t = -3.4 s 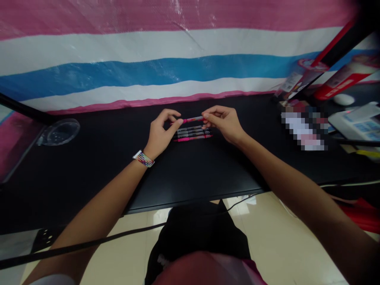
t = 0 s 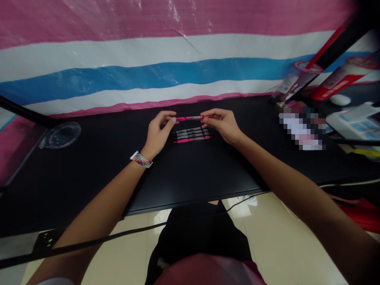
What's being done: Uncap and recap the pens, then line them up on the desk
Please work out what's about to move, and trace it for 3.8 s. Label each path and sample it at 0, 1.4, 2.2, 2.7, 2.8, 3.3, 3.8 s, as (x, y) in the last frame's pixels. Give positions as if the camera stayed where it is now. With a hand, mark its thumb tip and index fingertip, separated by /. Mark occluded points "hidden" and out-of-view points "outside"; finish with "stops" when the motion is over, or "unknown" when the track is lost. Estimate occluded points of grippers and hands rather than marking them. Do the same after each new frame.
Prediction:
right hand: (201, 120)/(201, 116) (210, 114)/(201, 112) (211, 111)/(199, 110) (213, 110)/(201, 110) stops

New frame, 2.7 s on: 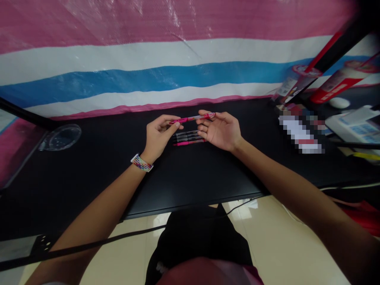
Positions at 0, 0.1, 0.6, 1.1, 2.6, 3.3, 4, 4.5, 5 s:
pink pen: (191, 119) (191, 119) (192, 119) (192, 119) (190, 130) stops
pink pen: (191, 142) (191, 142) (191, 142) (191, 142) hidden (191, 148) (190, 125) (188, 126) (190, 121)
left hand: (183, 123)/(180, 120) (183, 123)/(180, 120) (183, 124)/(180, 120) (182, 123)/(179, 120) (176, 129)/(179, 130) (175, 125)/(178, 126) (181, 125)/(182, 124) (175, 118)/(175, 134) (176, 118)/(175, 128)
right hand: (213, 113)/(201, 113) (213, 113)/(201, 112) (214, 111)/(200, 111) (213, 111)/(200, 112) (205, 127)/(197, 127) (194, 148)/(192, 148) (200, 122)/(198, 123) (198, 125)/(197, 121) (202, 120)/(201, 117)

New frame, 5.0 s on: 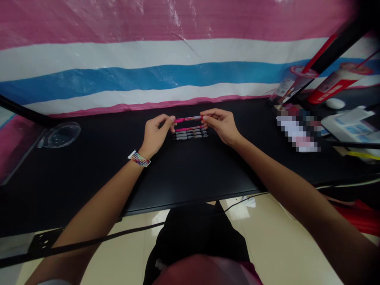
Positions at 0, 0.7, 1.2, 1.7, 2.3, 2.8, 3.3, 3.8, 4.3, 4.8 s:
left hand: (175, 117)/(175, 126) (169, 112)/(168, 132) (168, 115)/(168, 115) (179, 121)/(175, 121) (181, 124)/(174, 107) (178, 121)/(177, 117) (180, 121)/(179, 120) stops
right hand: (202, 118)/(201, 115) (203, 119)/(202, 116) (211, 114)/(211, 110) (204, 118)/(204, 116) (203, 120)/(202, 117) (202, 120)/(201, 116) (208, 112)/(199, 114) stops

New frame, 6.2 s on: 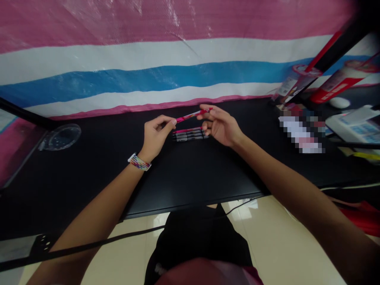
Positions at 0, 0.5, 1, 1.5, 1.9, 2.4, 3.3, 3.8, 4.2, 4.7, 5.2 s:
pink pen: (191, 116) (189, 121) (190, 124) (191, 126) (189, 126) stops
left hand: (178, 119)/(177, 124) (176, 124)/(177, 123) (177, 125)/(177, 129) (176, 127)/(178, 129) (175, 128)/(178, 129) (158, 124)/(159, 119) stops
right hand: (209, 110)/(201, 109) (204, 121)/(199, 118) (204, 123)/(199, 124) (206, 124)/(200, 125) (207, 124)/(201, 126) (221, 116)/(217, 110) (220, 117)/(218, 110) (220, 117)/(217, 111) (219, 118)/(218, 111) (211, 121)/(203, 124) (192, 146)/(189, 148)

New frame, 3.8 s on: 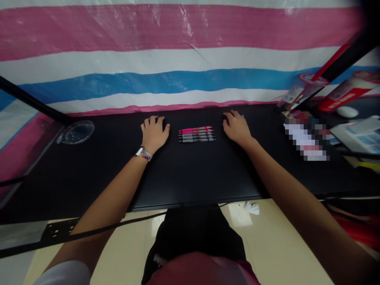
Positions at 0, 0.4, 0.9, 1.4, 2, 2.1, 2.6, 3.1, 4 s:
grey and black pen: (198, 140) (198, 140) (198, 140) (198, 140) (194, 140) (194, 141) (195, 143) (197, 135) (196, 123)
left hand: (168, 125)/(165, 118) (168, 125)/(164, 118) (168, 125)/(165, 118) (168, 125)/(165, 119) (168, 125)/(165, 118) (169, 125)/(165, 118) (169, 126)/(166, 118) (189, 130)/(191, 126) (185, 127)/(186, 126)
right hand: (225, 121)/(223, 114) (225, 121)/(224, 114) (217, 123)/(209, 126) (198, 146)/(194, 149) (197, 145)/(194, 147) (197, 144)/(194, 146) (197, 144)/(194, 146) (201, 137)/(193, 134) (209, 119)/(206, 121)

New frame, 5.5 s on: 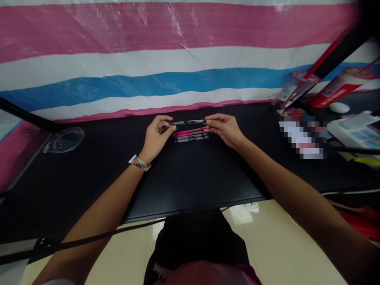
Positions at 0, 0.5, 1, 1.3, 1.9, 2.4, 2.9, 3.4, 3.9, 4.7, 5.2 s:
left hand: (175, 125)/(173, 125) (167, 121)/(166, 117) (170, 122)/(170, 134) (174, 123)/(176, 119) (175, 123)/(174, 115) (177, 125)/(177, 132) (179, 128)/(176, 123) (178, 127)/(176, 123) (180, 127)/(177, 123) (180, 127)/(178, 123) (177, 124)/(176, 125)
right hand: (205, 121)/(206, 120) (211, 117)/(213, 114) (202, 124)/(203, 122) (204, 122)/(205, 120) (203, 123)/(204, 121) (203, 124)/(203, 122) (206, 119)/(206, 117) (210, 117)/(199, 116) (212, 114)/(200, 116) (210, 115)/(201, 114) (206, 117)/(205, 115)

